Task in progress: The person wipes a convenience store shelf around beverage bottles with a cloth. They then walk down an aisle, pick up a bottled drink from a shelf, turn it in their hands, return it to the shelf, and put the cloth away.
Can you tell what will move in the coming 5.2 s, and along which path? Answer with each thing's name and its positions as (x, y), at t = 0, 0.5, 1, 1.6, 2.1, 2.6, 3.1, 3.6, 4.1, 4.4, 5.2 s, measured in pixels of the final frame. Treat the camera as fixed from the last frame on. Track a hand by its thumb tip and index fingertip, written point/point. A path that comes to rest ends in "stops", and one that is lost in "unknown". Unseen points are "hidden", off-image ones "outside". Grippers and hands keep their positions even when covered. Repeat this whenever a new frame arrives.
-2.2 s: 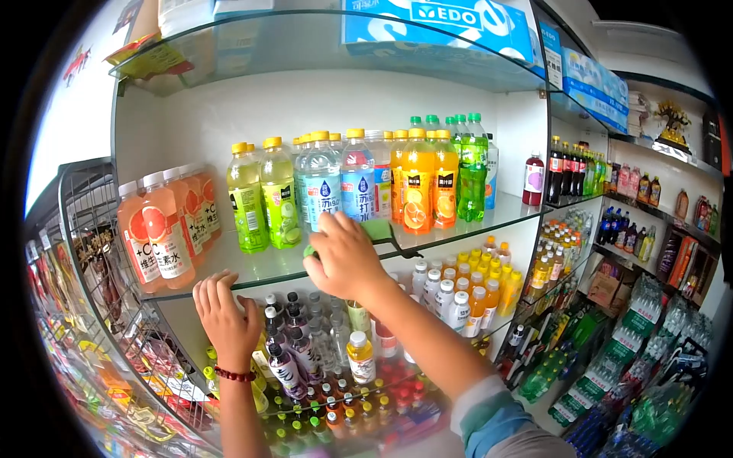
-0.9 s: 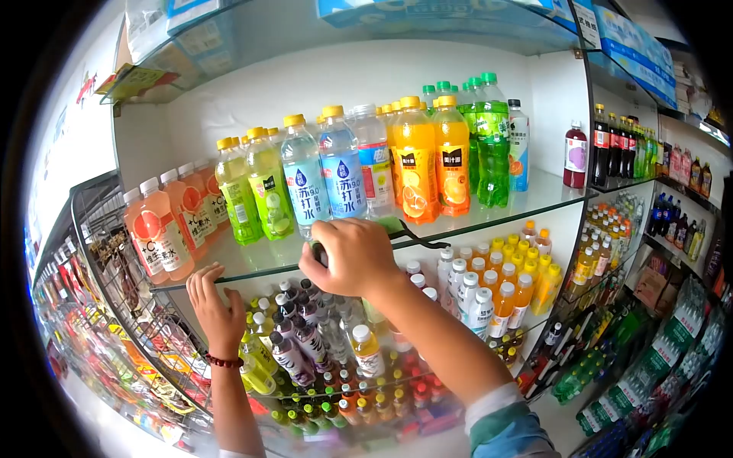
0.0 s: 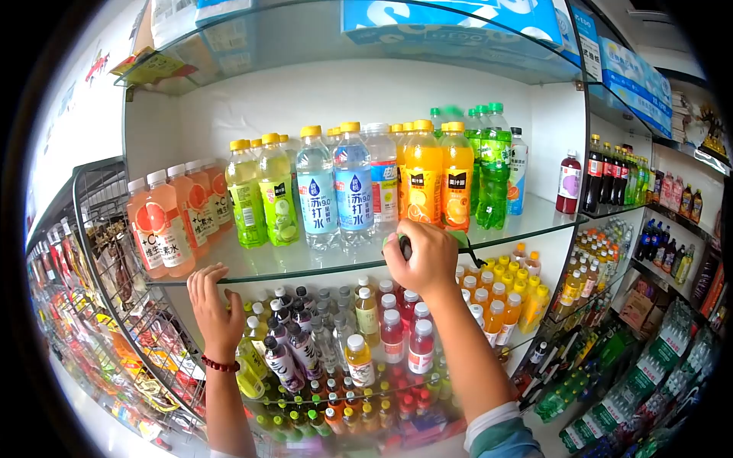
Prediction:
green and grey cleaning cloth: (454, 239) (452, 247) (451, 251) hidden hidden outside hidden hidden hidden hidden hidden
left hand: (224, 293)/(223, 272) (230, 284)/(224, 271) (232, 283)/(224, 271) outside/(304, 443) outside outside unknown
right hand: (389, 238)/(403, 245) (388, 230)/(400, 240) (385, 238)/(398, 245) outside/(357, 457) outside outside unknown

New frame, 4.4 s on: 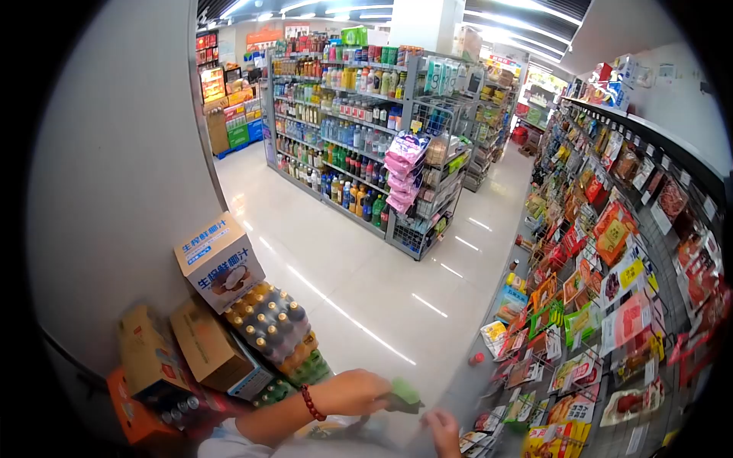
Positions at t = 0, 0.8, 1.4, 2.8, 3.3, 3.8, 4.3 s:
green and grey cleaning cloth: (402, 396) (379, 238) (352, 196) (299, 134) (297, 126) (305, 119) (303, 117)
left hand: (385, 403)/(381, 396) (380, 245)/(379, 240) (353, 195)/(351, 196) (312, 132)/(309, 134) (306, 127)/(304, 128) (311, 119)/(310, 120) (307, 117)/(307, 118)
right hand: (426, 414)/(424, 412) (406, 277)/(407, 275) (369, 219)/(369, 219) (332, 150)/(332, 152) (337, 138)/(340, 139) (340, 122)/(347, 124) (340, 123)/(345, 124)

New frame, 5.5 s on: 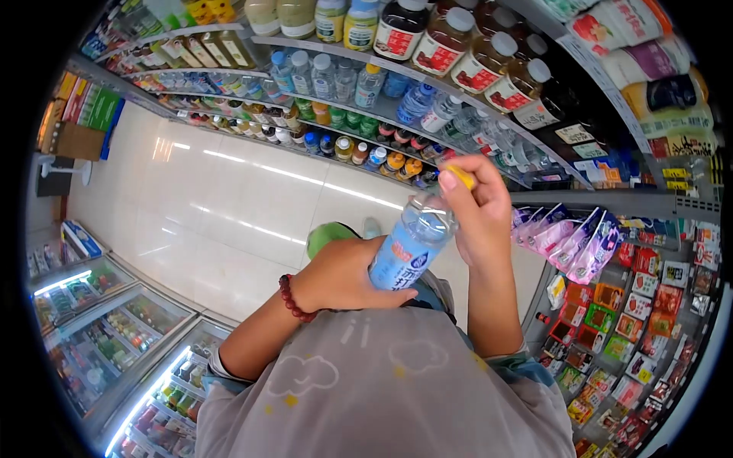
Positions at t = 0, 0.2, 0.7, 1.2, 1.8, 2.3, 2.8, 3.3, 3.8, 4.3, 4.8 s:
green and grey cleaning cloth: (332, 239) (346, 244) (347, 245) (349, 246) (348, 248) (364, 251) (353, 250) (353, 250) (351, 254) (360, 260) (359, 260)
yellow-capped soda water bottle with blue label: (415, 237) (408, 227) (409, 241) (421, 233) (423, 233) (422, 242) (440, 238) (438, 240) (437, 241) (446, 240) (443, 244)
left hand: (405, 300)/(400, 260) (413, 289)/(405, 274) (398, 293)/(408, 260) (410, 303)/(409, 260) (414, 303)/(401, 260) (396, 288)/(421, 289) (414, 303)/(421, 274) (415, 293)/(416, 283) stops
right hand: (435, 182)/(448, 169) (441, 175)/(430, 167) (456, 174)/(407, 169) (455, 173)/(429, 181) (458, 170)/(435, 180) (476, 161)/(452, 154) (492, 172)/(475, 174) (483, 177)/(469, 186) (484, 178)/(465, 186) (501, 184)/(485, 182) (497, 183)/(478, 185)

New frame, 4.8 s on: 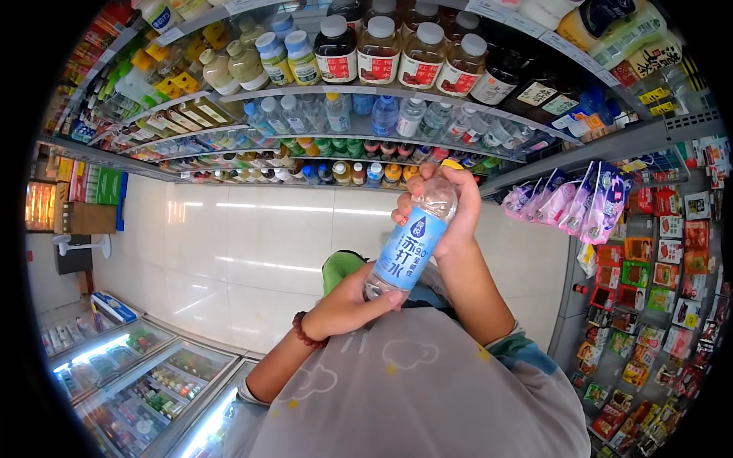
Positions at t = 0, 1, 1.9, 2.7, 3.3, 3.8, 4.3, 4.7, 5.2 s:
green and grey cleaning cloth: (342, 269) (341, 263) (300, 282) hidden hidden hidden hidden hidden (283, 311)
yellow-capped soda water bottle with blue label: (416, 238) (413, 235) (389, 235) (340, 154) (343, 128) (349, 123) (360, 113) stops
left hand: (399, 297)/(401, 283) (399, 291)/(402, 280) (359, 289)/(348, 250) (349, 358)/(348, 355) (346, 345)/(347, 347) (349, 345)/(351, 347) (347, 346)/(350, 345) (342, 356)/(342, 349) (276, 299)/(273, 291)
right hand: (450, 167)/(431, 175) (446, 165)/(428, 175) (434, 184)/(443, 185) (352, 147)/(363, 127) (352, 125)/(360, 107) (347, 108)/(359, 99) (366, 116)/(377, 107) (428, 265)/(433, 260) (398, 266)/(403, 238)

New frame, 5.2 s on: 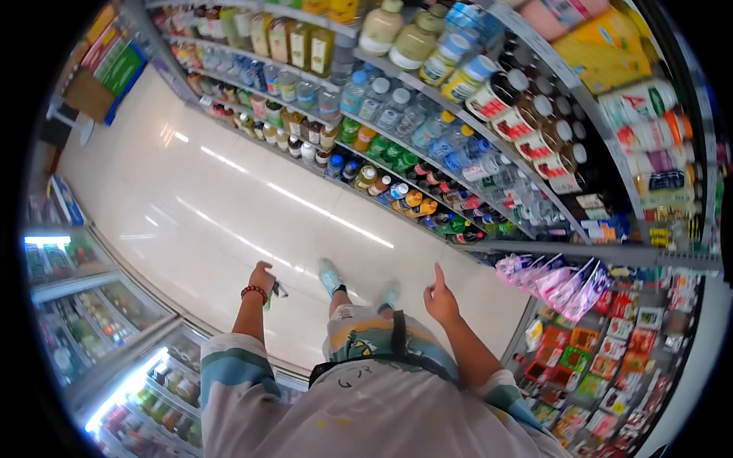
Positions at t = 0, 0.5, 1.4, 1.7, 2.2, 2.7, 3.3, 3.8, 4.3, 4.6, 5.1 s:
green and grey cleaning cloth: (273, 292) (320, 332) (478, 296) (452, 306) (460, 335) (495, 392) (481, 404) (491, 400) (470, 382) (469, 377) (464, 375)
left hand: (270, 277)/(269, 268) (316, 338)/(312, 328) (474, 305)/(462, 305) (454, 315)/(456, 305) (444, 355)/(441, 350) (505, 380)/(501, 383) (495, 394)/(487, 389) (502, 390)/(503, 383) (507, 381)/(506, 376) stops
right hand: (427, 290)/(439, 267) (447, 334)/(447, 328) (456, 383)/(453, 376) (466, 379)/(460, 377) (485, 356)/(481, 356) (506, 360)/(504, 360) (512, 380)/(514, 380) (504, 387)/(502, 383) (508, 383)/(501, 373) stops

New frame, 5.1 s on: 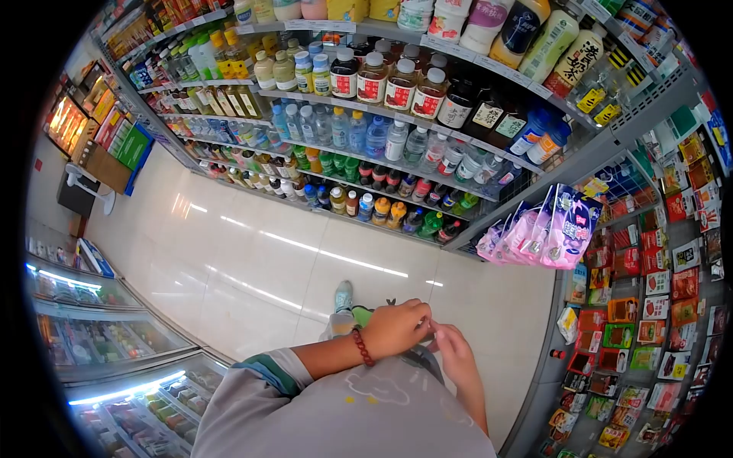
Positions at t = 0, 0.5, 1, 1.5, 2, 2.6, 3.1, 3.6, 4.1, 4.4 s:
green and grey cleaning cloth: (363, 316) (357, 318) (355, 319) (354, 317) (311, 300) (219, 281) (213, 277) (242, 248) (237, 238) (236, 243)
light blue drink bottle with blue cap: (281, 120) (281, 120) (281, 120) (281, 120) (281, 120) (281, 120) (281, 120) (281, 128) (282, 132) (258, 145)
left hand: (426, 326)/(424, 319) (423, 326)/(419, 319) (423, 327)/(421, 316) (419, 325)/(416, 319) (374, 297)/(374, 293) (243, 247)/(243, 246) (230, 251)/(224, 247) (239, 251)/(235, 247) (234, 243)/(230, 240) (237, 239)/(231, 234)
right hand: (439, 333)/(429, 323) (435, 330)/(425, 323) (439, 329)/(425, 321) (437, 330)/(423, 322) (400, 297)/(384, 294) (259, 241)/(258, 244) (245, 200)/(253, 199) (270, 120)/(272, 106) (268, 130)/(271, 118) (244, 139)/(247, 130)

